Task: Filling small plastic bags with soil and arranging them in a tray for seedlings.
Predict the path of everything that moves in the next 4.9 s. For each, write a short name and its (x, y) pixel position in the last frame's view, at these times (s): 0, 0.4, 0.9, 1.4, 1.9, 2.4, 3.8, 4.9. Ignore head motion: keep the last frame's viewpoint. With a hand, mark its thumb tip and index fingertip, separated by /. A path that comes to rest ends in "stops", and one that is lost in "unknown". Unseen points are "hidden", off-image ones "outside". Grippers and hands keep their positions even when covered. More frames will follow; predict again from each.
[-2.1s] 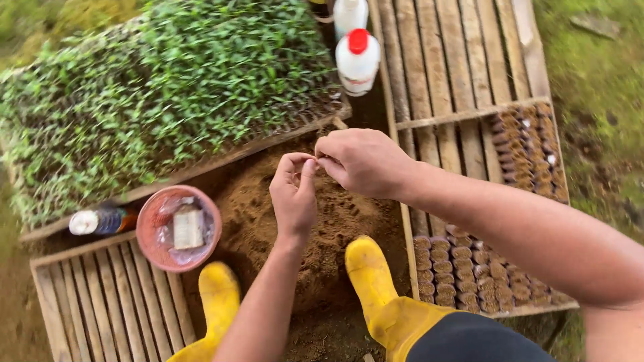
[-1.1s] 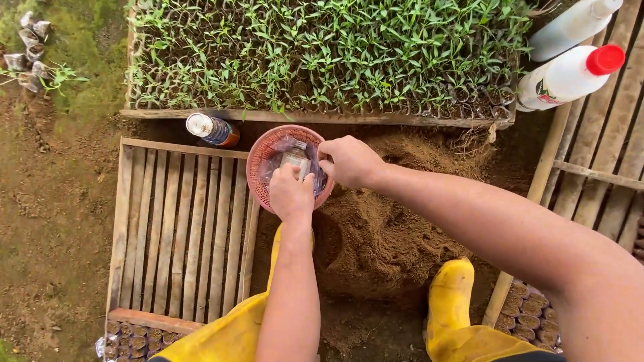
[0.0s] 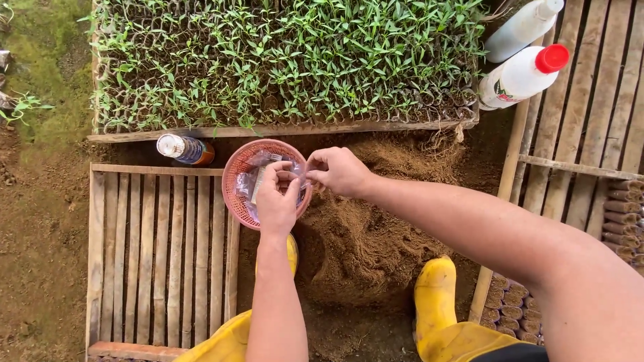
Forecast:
small clear plastic bag: (300, 178) (322, 184) (418, 223) (439, 215) (425, 214) (412, 202) (410, 200) (394, 208)
left hand: (297, 180)/(291, 164) (318, 187)/(318, 168) (409, 225)/(420, 217) (440, 220)/(438, 218) (426, 221)/(423, 207) (415, 208)/(408, 197) (415, 206)/(413, 204) (402, 215)/(399, 215)
right hand: (307, 177)/(306, 176) (331, 188)/(332, 183) (417, 236)/(412, 219) (440, 219)/(435, 220) (436, 220)/(433, 218) (427, 210)/(424, 208) (420, 209)/(415, 204) (395, 233)/(395, 226)

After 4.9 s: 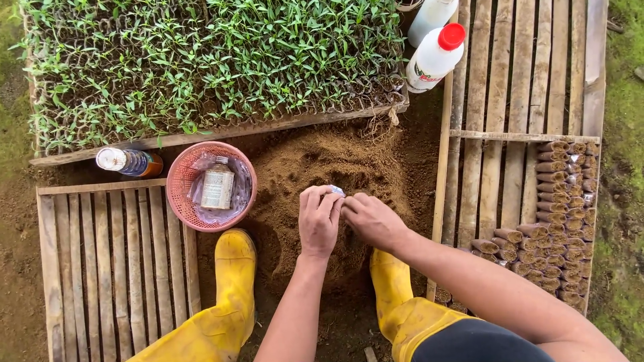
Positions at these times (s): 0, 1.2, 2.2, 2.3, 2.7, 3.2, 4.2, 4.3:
small clear plastic bag: (338, 193) (349, 199) (362, 201) (354, 204) (353, 212) stops
left hand: (341, 197)/(339, 197) (350, 207)/(353, 209) (333, 190)/(338, 183) (317, 190)/(347, 181) (319, 185)/(363, 184) (329, 183)/(373, 198) (349, 189)/(364, 210) (347, 188)/(363, 210)
right hand: (345, 218)/(346, 211) (357, 197)/(344, 195) (369, 198)/(355, 190) (357, 203)/(346, 192) (348, 210)/(347, 204) (365, 214)/(359, 200) (361, 210)/(361, 202) (360, 210)/(360, 203)

